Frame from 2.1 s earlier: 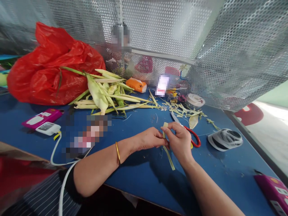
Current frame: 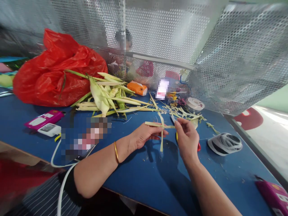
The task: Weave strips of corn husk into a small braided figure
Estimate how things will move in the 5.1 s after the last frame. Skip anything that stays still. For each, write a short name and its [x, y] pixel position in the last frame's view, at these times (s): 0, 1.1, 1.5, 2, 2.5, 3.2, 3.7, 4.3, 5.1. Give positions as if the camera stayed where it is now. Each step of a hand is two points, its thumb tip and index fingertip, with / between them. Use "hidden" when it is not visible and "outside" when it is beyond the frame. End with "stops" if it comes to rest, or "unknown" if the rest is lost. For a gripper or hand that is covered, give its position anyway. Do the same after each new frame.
woven corn husk strips: [162, 127] [159, 121] [159, 124] [159, 127] [161, 125] [159, 126] [160, 127] [162, 133] [160, 124]
left hand: [168, 129]/[168, 129] [162, 124]/[163, 122] [165, 127]/[162, 127] [163, 125]/[160, 129] [163, 123]/[162, 124] [163, 127]/[163, 127] [165, 125]/[164, 128] [168, 134]/[164, 138] [163, 126]/[164, 123]
right hand: [175, 122]/[176, 121] [172, 123]/[170, 126] [161, 129]/[159, 136] [160, 133]/[160, 142] [163, 128]/[160, 128] [164, 128]/[164, 134] [166, 128]/[162, 124] [166, 127]/[164, 128] [156, 131]/[154, 136]

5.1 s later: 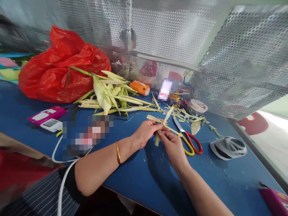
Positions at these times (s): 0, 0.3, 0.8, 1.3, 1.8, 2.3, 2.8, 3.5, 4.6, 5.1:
woven corn husk strips: [162, 124] [162, 124] [159, 122] [164, 132] [165, 137] [163, 122] [167, 129] [165, 132] [158, 124] [163, 137]
left hand: [166, 127]/[167, 123] [165, 127]/[165, 124] [161, 123]/[161, 124] [168, 132]/[165, 136] [171, 133]/[166, 141] [164, 116]/[168, 125] [166, 125]/[167, 130] [169, 126]/[170, 137] [162, 122]/[163, 123] [169, 136]/[166, 140]
right hand: [157, 131]/[155, 136] [157, 133]/[157, 141] [166, 128]/[165, 132] [170, 124]/[168, 130] [184, 121]/[184, 118] [168, 126]/[167, 127] [174, 126]/[170, 129] [171, 129]/[169, 132] [162, 132]/[165, 140] [167, 129]/[167, 134]

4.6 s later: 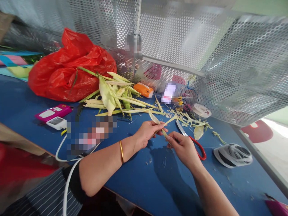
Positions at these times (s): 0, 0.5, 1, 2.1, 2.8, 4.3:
woven corn husk strips: [162, 127] [167, 140] [167, 140] [167, 152] [166, 132] [170, 132]
left hand: [166, 125]/[167, 126] [173, 139]/[170, 143] [173, 140]/[173, 142] [171, 152]/[167, 158] [169, 132]/[173, 131] [175, 134]/[174, 133]
right hand: [166, 135]/[168, 144] [171, 132]/[171, 138] [175, 130]/[174, 131] [171, 134]/[172, 139] [170, 135]/[168, 136] [172, 131]/[172, 136]

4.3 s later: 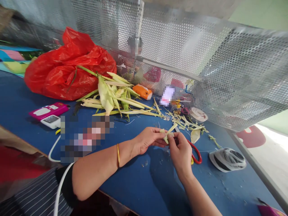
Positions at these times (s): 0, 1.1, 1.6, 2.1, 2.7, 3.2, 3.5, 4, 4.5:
woven corn husk strips: [167, 135] [160, 131] [166, 135] [166, 134] [165, 136] [165, 136] [165, 137] [161, 126] [164, 132]
left hand: [171, 136]/[171, 136] [161, 132]/[163, 127] [168, 139]/[171, 140] [170, 140]/[169, 140] [166, 138]/[168, 140] [168, 139]/[166, 136] [167, 139]/[165, 136] [161, 127]/[159, 125] [165, 133]/[163, 132]
right hand: [169, 134]/[169, 139] [167, 141]/[157, 137] [171, 135]/[170, 138] [168, 134]/[171, 144] [168, 135]/[166, 132] [166, 135]/[166, 137] [165, 136]/[166, 141] [173, 135]/[170, 132] [172, 133]/[169, 133]

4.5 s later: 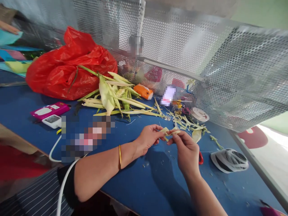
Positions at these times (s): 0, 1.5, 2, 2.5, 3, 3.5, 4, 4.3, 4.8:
woven corn husk strips: [166, 132] [166, 133] [167, 134] [167, 136] [173, 152] [170, 151] [166, 138] [167, 140] [168, 140]
left hand: [166, 133]/[165, 132] [168, 134]/[163, 131] [166, 135]/[164, 132] [169, 138]/[170, 142] [174, 156]/[167, 159] [180, 154]/[172, 159] [171, 140]/[168, 145] [170, 143]/[170, 147] [173, 144]/[171, 148]
right hand: [173, 133]/[171, 133] [168, 134]/[170, 136] [170, 135]/[172, 133] [172, 133]/[172, 132] [169, 136]/[172, 141] [169, 133]/[170, 139] [168, 133]/[170, 141] [172, 133]/[173, 140] [175, 132]/[174, 136]

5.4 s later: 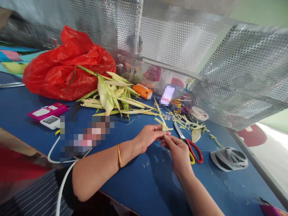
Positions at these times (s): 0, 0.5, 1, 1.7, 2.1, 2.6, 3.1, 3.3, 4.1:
woven corn husk strips: [164, 128] [164, 128] [163, 128] [164, 132] [164, 131] [164, 133] [165, 141] [165, 144] [167, 141]
left hand: [172, 133]/[171, 133] [170, 131]/[169, 132] [166, 130]/[165, 127] [169, 131]/[166, 136] [166, 134]/[166, 136] [169, 127]/[164, 138] [172, 143]/[167, 147] [174, 147]/[163, 150] [174, 138]/[169, 147]
right hand: [163, 134]/[161, 137] [165, 136]/[164, 142] [159, 142]/[162, 148] [165, 134]/[165, 138] [167, 136]/[167, 142] [170, 131]/[168, 139] [168, 133]/[167, 136] [166, 136]/[164, 138] [176, 129]/[174, 132]

